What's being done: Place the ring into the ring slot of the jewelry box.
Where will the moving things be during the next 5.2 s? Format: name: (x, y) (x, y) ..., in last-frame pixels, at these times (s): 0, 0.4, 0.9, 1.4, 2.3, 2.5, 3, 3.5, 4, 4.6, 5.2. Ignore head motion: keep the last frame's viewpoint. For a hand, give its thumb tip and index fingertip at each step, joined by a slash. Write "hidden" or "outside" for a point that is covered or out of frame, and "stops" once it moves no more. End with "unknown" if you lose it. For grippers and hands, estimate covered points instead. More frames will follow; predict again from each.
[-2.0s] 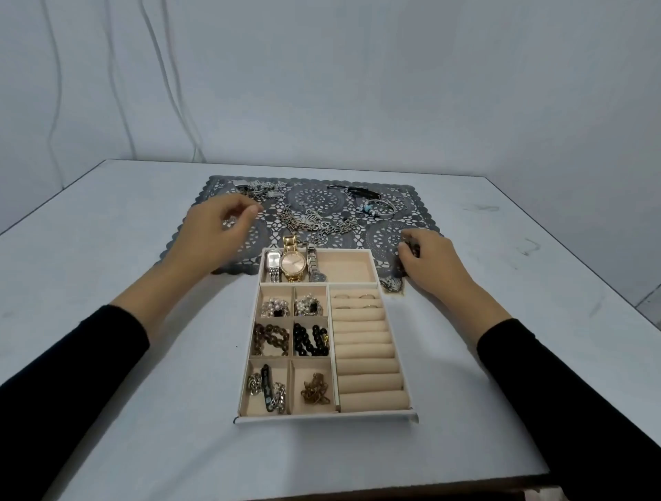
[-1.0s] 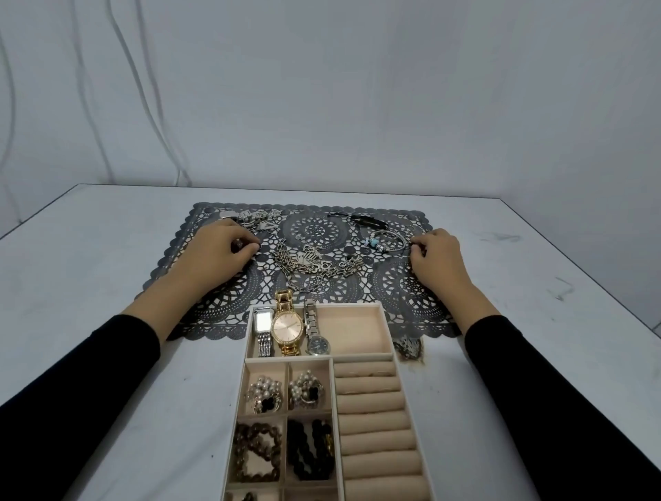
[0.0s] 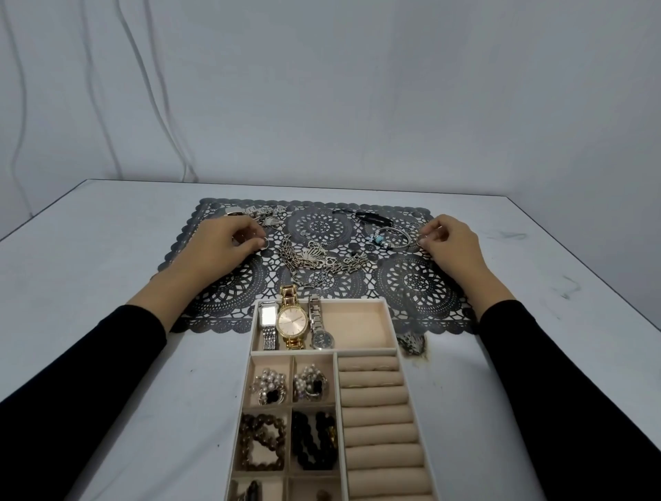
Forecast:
thin gold ring: (416, 243) (413, 244) (413, 245) (414, 247) (406, 305) (396, 344) (392, 399) (391, 407) stops
thin gold ring: (268, 242) (269, 244) (270, 246) (270, 245) (304, 266) (317, 272) (329, 278) (332, 283) (333, 287) (341, 303) (359, 342)
left hand: (263, 242)/(265, 237) (264, 245)/(265, 239) (263, 249)/(265, 247) (264, 249)/(263, 248) (296, 291)/(293, 284) (310, 307)/(307, 297) (326, 312)/(319, 302) (330, 318)/(325, 308) (330, 322)/(326, 311) (340, 336)/(337, 329) (360, 380)/(359, 371)
right hand: (425, 240)/(422, 234) (417, 244)/(415, 237) (419, 248)/(415, 240) (421, 247)/(418, 240) (414, 310)/(413, 298) (409, 345)/(405, 337) (401, 395)/(394, 393) (399, 407)/(386, 405) (395, 407)/(387, 395) (418, 315)/(408, 311) (419, 316)/(423, 305)

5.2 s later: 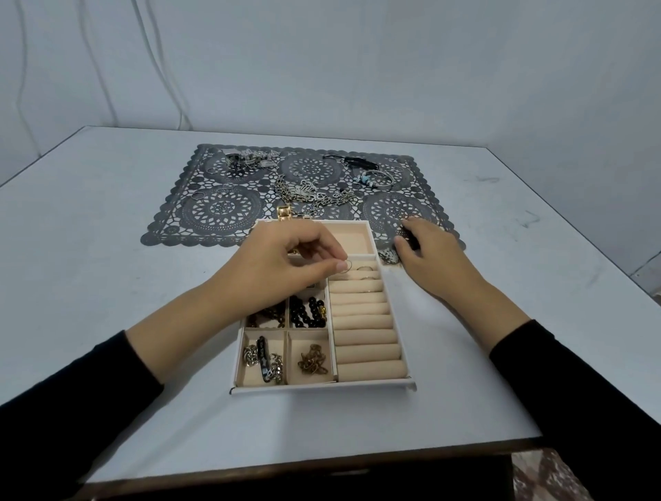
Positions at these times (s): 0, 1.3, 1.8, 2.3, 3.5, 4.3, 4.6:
thin gold ring: (346, 265) (346, 289) stops
left hand: (344, 265)/(343, 259) (344, 287)/(349, 280) (349, 285)/(350, 280) (350, 287)/(348, 279) (250, 180)/(252, 171) (237, 181)/(248, 164) (236, 178)/(239, 170)
right hand: (397, 237)/(402, 231) (399, 236)/(402, 222) (399, 236)/(401, 224) (399, 235)/(401, 225) (403, 180)/(400, 175) (405, 176)/(400, 171) (402, 173)/(399, 168)

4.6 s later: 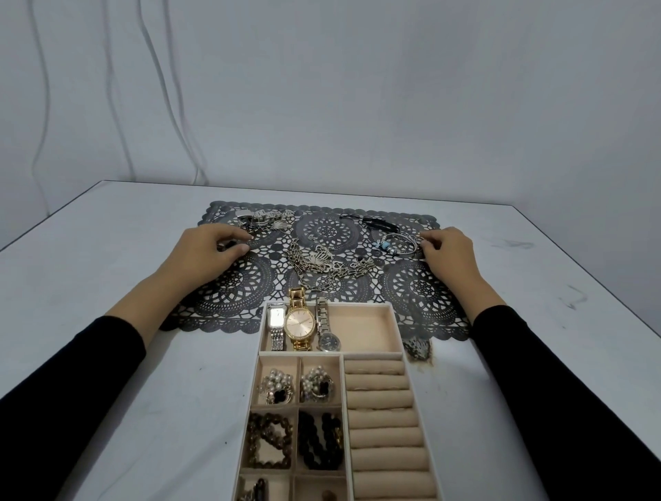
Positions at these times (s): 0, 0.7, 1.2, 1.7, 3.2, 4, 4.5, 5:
thin metal ring: hidden (418, 243) (422, 252) (424, 247) (404, 425) stops
thin metal ring: hidden (267, 250) (269, 249) (264, 243) (343, 331) (343, 331) (346, 335) (367, 374)
left hand: (246, 245)/(250, 235) (263, 250)/(265, 243) (261, 248)/(267, 242) (262, 244)/(259, 239) (335, 334)/(335, 321) (337, 334)/(336, 320) (341, 337)/(339, 326) (364, 381)/(363, 370)
right hand: (425, 238)/(422, 231) (426, 242)/(419, 240) (429, 250)/(428, 243) (429, 250)/(430, 243) (413, 417)/(407, 410) (407, 420)/(399, 418) (410, 413)/(401, 402) (440, 328)/(436, 304)

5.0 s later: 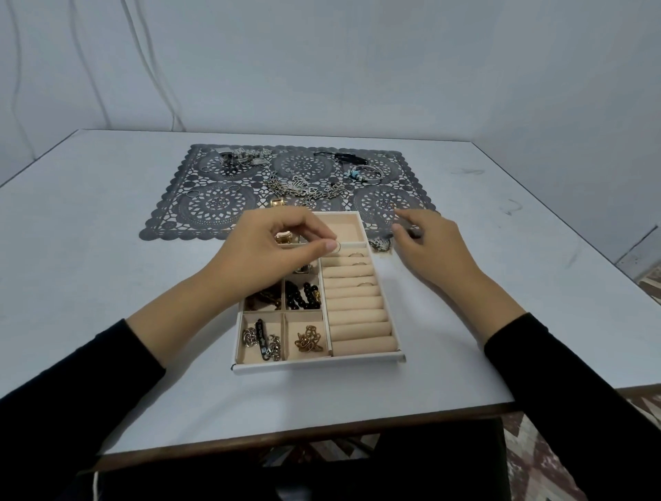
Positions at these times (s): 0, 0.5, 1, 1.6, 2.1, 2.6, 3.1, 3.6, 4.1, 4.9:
thin metal ring: (336, 247) (343, 282) (343, 285) (341, 285) stops
left hand: (332, 245)/(332, 239) (344, 278)/(343, 271) (338, 280)/(347, 275) (339, 279)/(346, 275) (340, 281)/(348, 277) (342, 280)/(347, 272) (251, 192)/(257, 186) (246, 194)/(240, 176) (250, 181)/(253, 176) (258, 175)/(258, 170)
right hand: (397, 224)/(395, 209) (394, 233)/(400, 235) (395, 231)/(399, 230) (394, 232)/(399, 231) (394, 232)/(398, 230) (394, 234)/(397, 231) (390, 213)/(388, 206) (361, 191)/(361, 183) (377, 181)/(370, 177) (390, 170)/(384, 168)

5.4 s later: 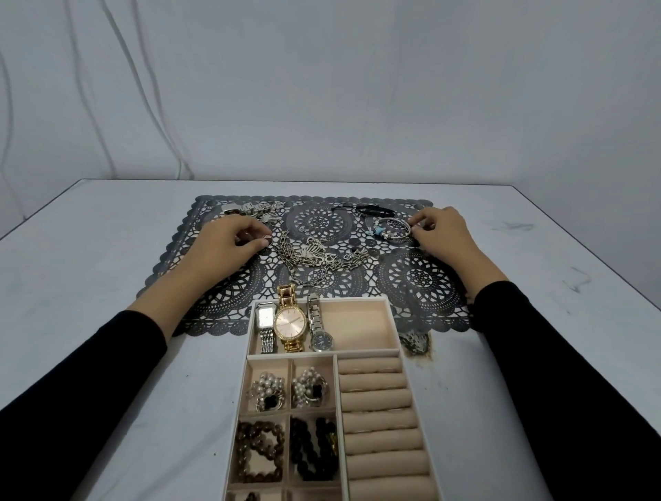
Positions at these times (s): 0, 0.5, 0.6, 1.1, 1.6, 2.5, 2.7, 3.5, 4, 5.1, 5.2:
thin wire ring: (409, 227) (412, 231) (412, 231) (412, 224) (406, 251) (406, 437) (405, 446) stops
thin wire ring: (271, 240) (272, 239) (271, 239) (270, 232) (251, 247) (335, 350) (341, 354) (341, 358) (346, 362) (371, 445) (371, 448)
left hand: (266, 239)/(269, 232) (265, 241)/(271, 232) (266, 240)/(271, 232) (263, 235)/(265, 228) (243, 251)/(237, 243) (323, 361)/(320, 346) (330, 366)/(325, 348) (331, 371)/(329, 354) (337, 376)/(335, 360) (369, 452)/(371, 440) (370, 454)/(371, 443)
right hand: (414, 228)/(406, 226) (416, 231)/(418, 223) (420, 230)/(419, 223) (415, 226)/(418, 217) (413, 254)/(415, 243) (416, 431)/(411, 418) (414, 439)/(408, 430) (410, 443)/(400, 433) (407, 444)/(398, 433) (428, 341)/(424, 325) (428, 341)/(424, 325)

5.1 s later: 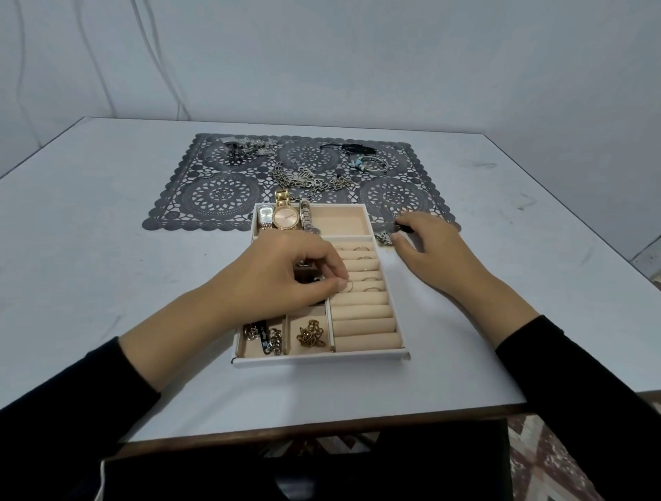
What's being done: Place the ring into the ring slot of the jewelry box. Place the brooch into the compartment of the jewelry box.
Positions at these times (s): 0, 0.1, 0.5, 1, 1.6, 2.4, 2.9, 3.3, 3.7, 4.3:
left hand: (345, 283)/(346, 276) (346, 284)/(347, 278) (340, 284)/(347, 285) (346, 280)/(352, 278) (342, 273)/(345, 266) (232, 187)/(221, 169) (238, 176)/(227, 158) (255, 175)/(256, 159) (280, 178)/(292, 167) (287, 173)/(298, 172)
right hand: (396, 235)/(394, 228) (396, 235)/(394, 228) (396, 236)/(395, 226) (396, 234)/(395, 224) (396, 235)/(394, 225) (383, 200)/(383, 185) (368, 181)/(370, 173) (369, 172)/(367, 163) (368, 171)/(362, 164) (317, 175)/(317, 176)

